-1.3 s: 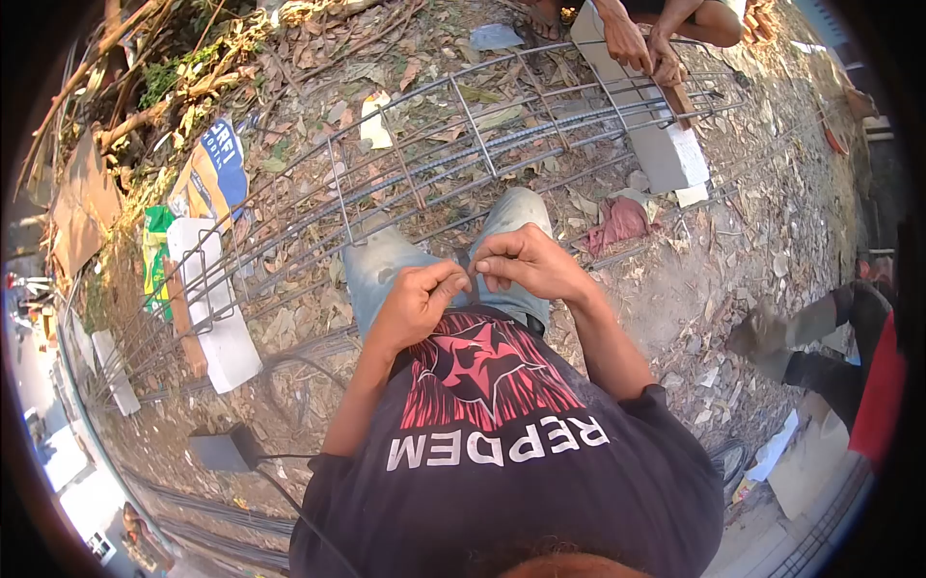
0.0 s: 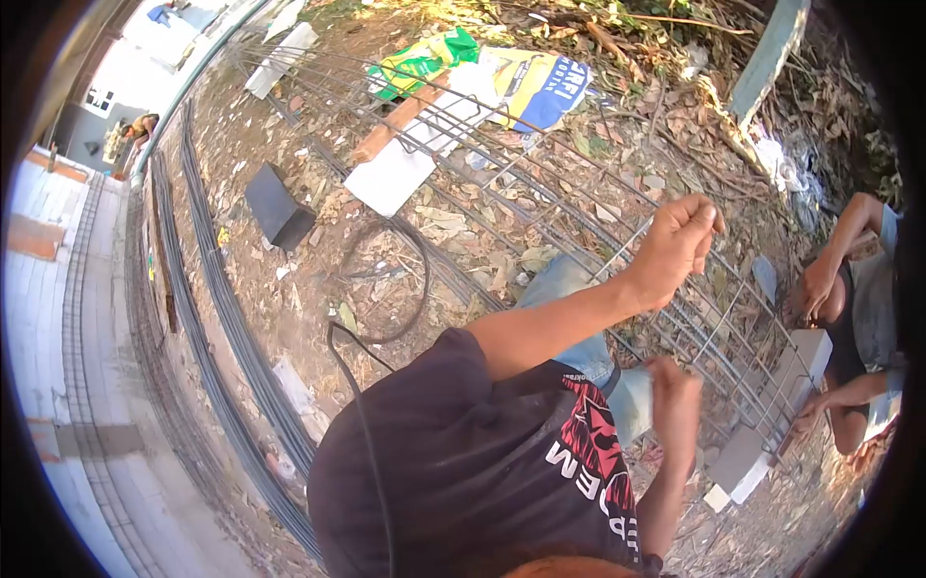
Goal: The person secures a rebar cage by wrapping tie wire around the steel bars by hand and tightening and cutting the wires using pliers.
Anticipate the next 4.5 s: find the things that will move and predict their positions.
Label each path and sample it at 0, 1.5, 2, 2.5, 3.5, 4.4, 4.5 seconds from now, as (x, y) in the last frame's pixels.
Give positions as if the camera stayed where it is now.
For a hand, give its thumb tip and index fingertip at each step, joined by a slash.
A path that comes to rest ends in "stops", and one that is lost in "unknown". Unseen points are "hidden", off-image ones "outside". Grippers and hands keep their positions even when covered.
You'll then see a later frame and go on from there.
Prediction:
short thin tie wire: hidden hidden (680, 335) hidden hidden (664, 385) (666, 375)
left hand: (709, 206)/(714, 228) (609, 170)/(617, 179) (693, 309)/(690, 319) (619, 304)/(669, 254) (621, 303)/(666, 260) (665, 374)/(660, 370) (667, 369)/(662, 365)
right hand: (673, 370)/(667, 365) (632, 434)/(619, 433) (654, 373)/(648, 367) (650, 383)/(641, 382) (657, 399)/(662, 386) (662, 419)/(665, 405) (665, 414)/(671, 397)

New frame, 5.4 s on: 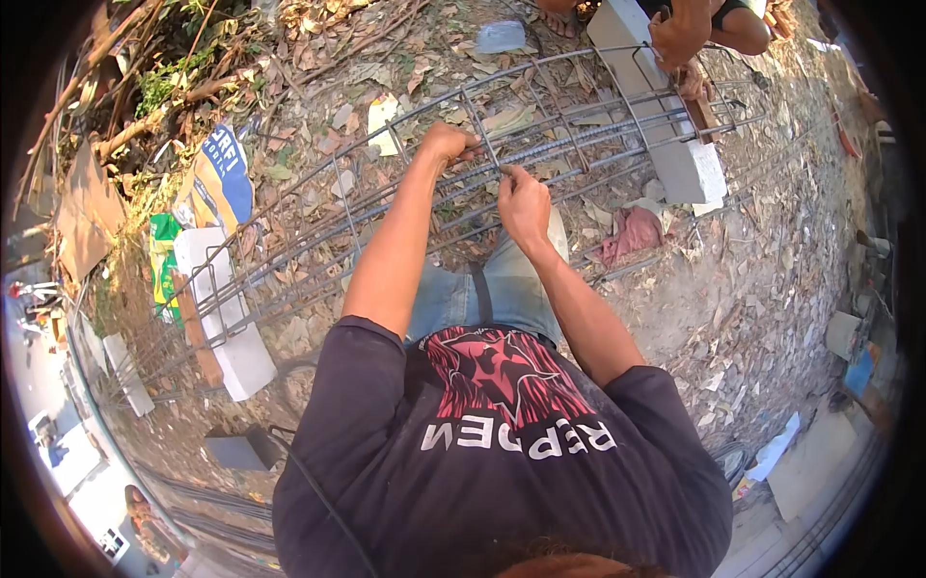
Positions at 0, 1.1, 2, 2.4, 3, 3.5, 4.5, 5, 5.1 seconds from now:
short thin tie wire: (486, 153) (485, 137) (486, 140) (488, 147) (487, 150) (482, 143) (481, 143) (476, 138) (478, 131)
right hand: (506, 178)/(506, 170) (508, 117)/(505, 114) (499, 146)/(492, 138) (512, 167)/(501, 146) (508, 178)/(514, 168) (542, 245)/(551, 236) (525, 223)/(522, 216) (484, 137)/(486, 133) (485, 120)/(485, 114)

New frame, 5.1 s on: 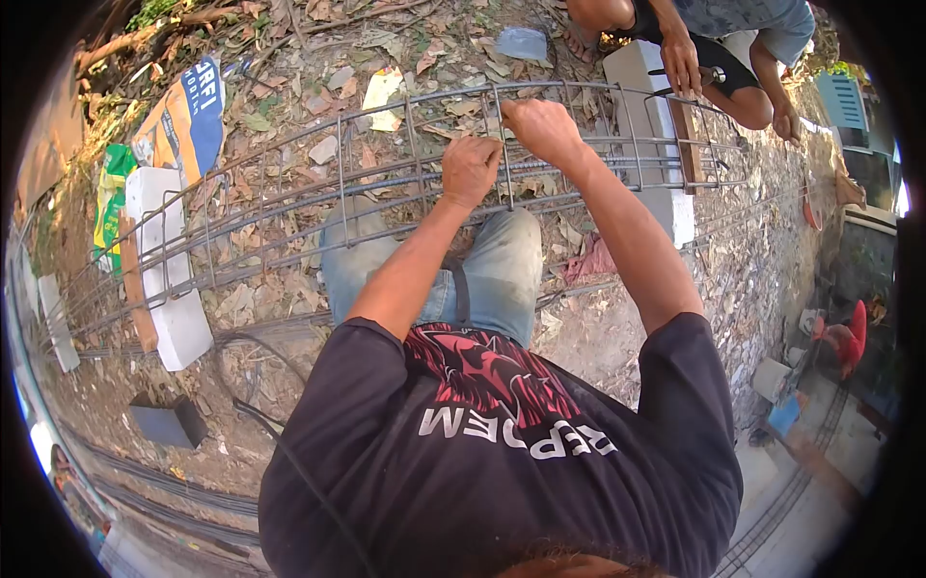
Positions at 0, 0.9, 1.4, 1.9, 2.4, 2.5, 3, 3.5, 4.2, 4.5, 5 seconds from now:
left hand: (500, 152)/(498, 147) (508, 150)/(506, 144) (507, 152)/(506, 149) (571, 180)/(571, 164) (564, 193)/(554, 181) (565, 188)/(551, 178) (615, 196)/(590, 190) (606, 222)/(575, 210) (595, 238)/(582, 234) (608, 207)/(579, 198) (537, 74)/(532, 97)
right hand: (513, 124)/(514, 118) (581, 219)/(580, 214) (644, 178)/(643, 184) (625, 162)/(626, 161) (619, 231)/(621, 229) (564, 287)/(565, 284) (672, 205)/(672, 205) (679, 221)/(684, 225) (658, 279)/(668, 279) (591, 314)/(595, 310) (651, 252)/(632, 234)

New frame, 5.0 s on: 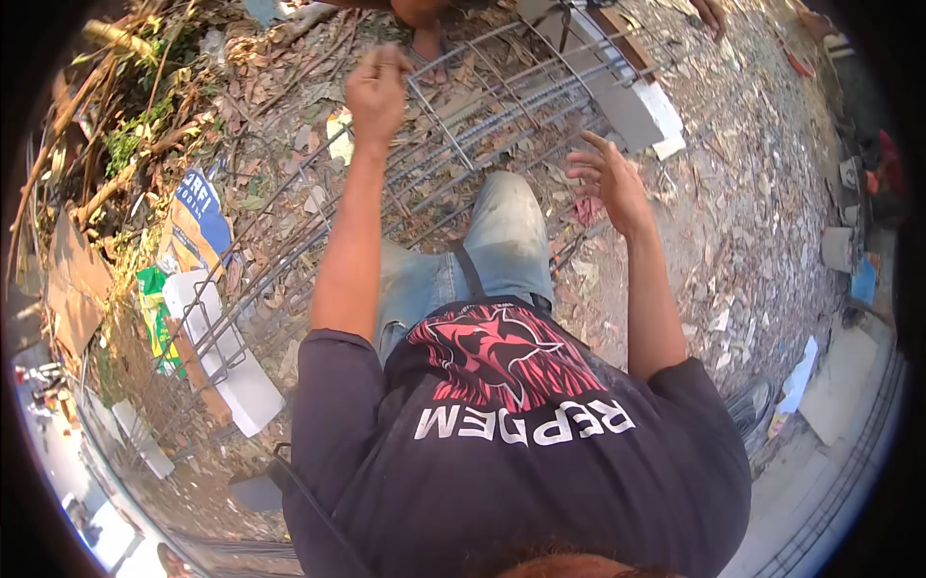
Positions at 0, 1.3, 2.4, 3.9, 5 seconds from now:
pliers with black and yellow handles: hidden (602, 158) (475, 80) (484, 107) (517, 125)
left hand: (391, 49)/(406, 68) (434, 137)/(418, 116) (391, 253)/(387, 242) (384, 271)/(384, 268) (383, 115)/(370, 86)
right hand: (604, 140)/(584, 135) (617, 186)/(614, 175) (501, 70)/(476, 57) (462, 109)/(492, 112) (512, 155)/(507, 145)

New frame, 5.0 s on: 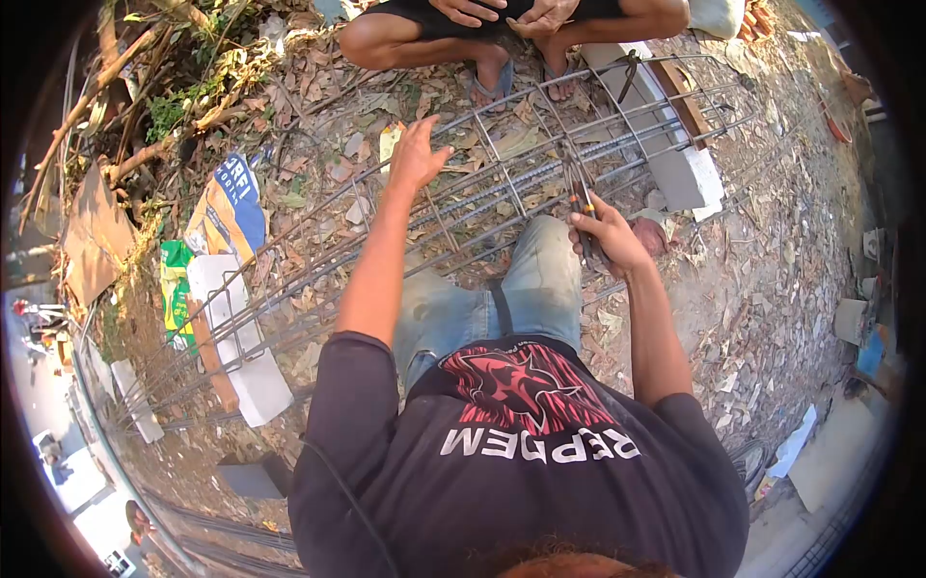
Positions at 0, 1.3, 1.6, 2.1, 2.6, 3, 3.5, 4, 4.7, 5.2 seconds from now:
pliers with black and yellow handles: (579, 185) (554, 149) (538, 152) (539, 149) (523, 151) (520, 153) (523, 152) (526, 153) (533, 175) (533, 246)
left hand: (446, 146)/(437, 114) (472, 139)/(461, 99) (467, 186)/(456, 145) (464, 185)/(464, 173) (464, 185)/(463, 173) (463, 184)/(461, 176) (463, 185)/(463, 179) (465, 185)/(463, 181) (448, 185)/(437, 165) (498, 244)/(501, 252)
right hand: (570, 215)/(565, 202) (586, 156)/(582, 145) (564, 151)/(549, 123) (564, 152)/(548, 124) (542, 139)/(537, 128) (548, 152)/(555, 138) (548, 149)/(549, 131) (529, 171)/(556, 164) (532, 168)/(553, 187) (539, 258)/(531, 235)

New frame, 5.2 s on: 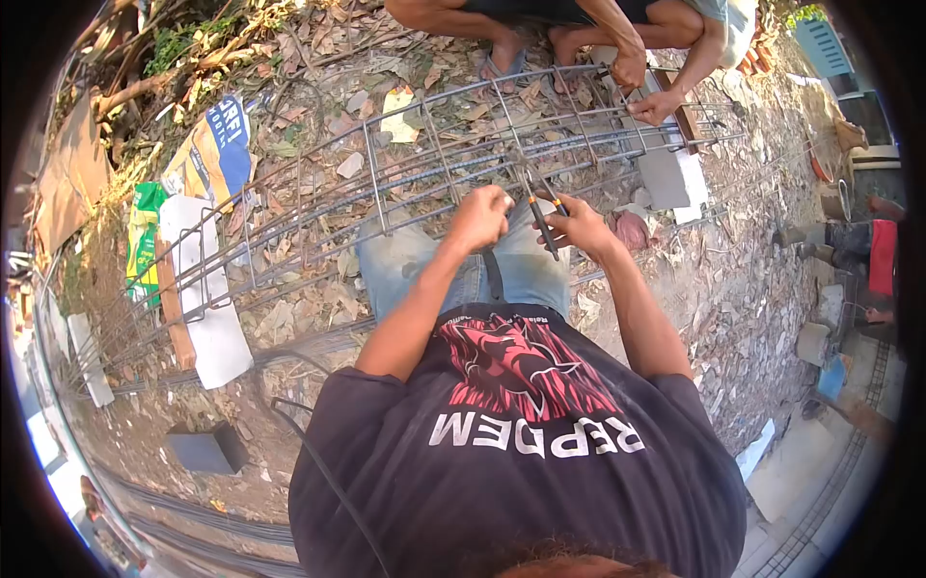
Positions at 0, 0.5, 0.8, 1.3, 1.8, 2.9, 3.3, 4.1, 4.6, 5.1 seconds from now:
pliers with black and yellow handles: (540, 207) (552, 146) (553, 156) (553, 156) (553, 156) (553, 156) (553, 156) (545, 135) (544, 134) (477, 152)
short thin tie wire: hidden (387, 242) (469, 260) (479, 283) (477, 329) (382, 216) (384, 232) stops
left hand: (507, 199)/(508, 209) (375, 243)/(392, 241) (465, 285)/(471, 281) (470, 309)/(470, 319) (465, 326)/(461, 343) (383, 213)/(376, 214) (387, 234)/(372, 226) stops
right hand: (547, 217)/(538, 196) (553, 169)/(564, 145) (518, 222)/(495, 220) (497, 285)/(507, 280) (503, 336)/(495, 334) (526, 294)/(511, 294) (519, 289)/(504, 291) (545, 172)/(569, 164) (546, 167)/(571, 163) (482, 173)/(513, 175)

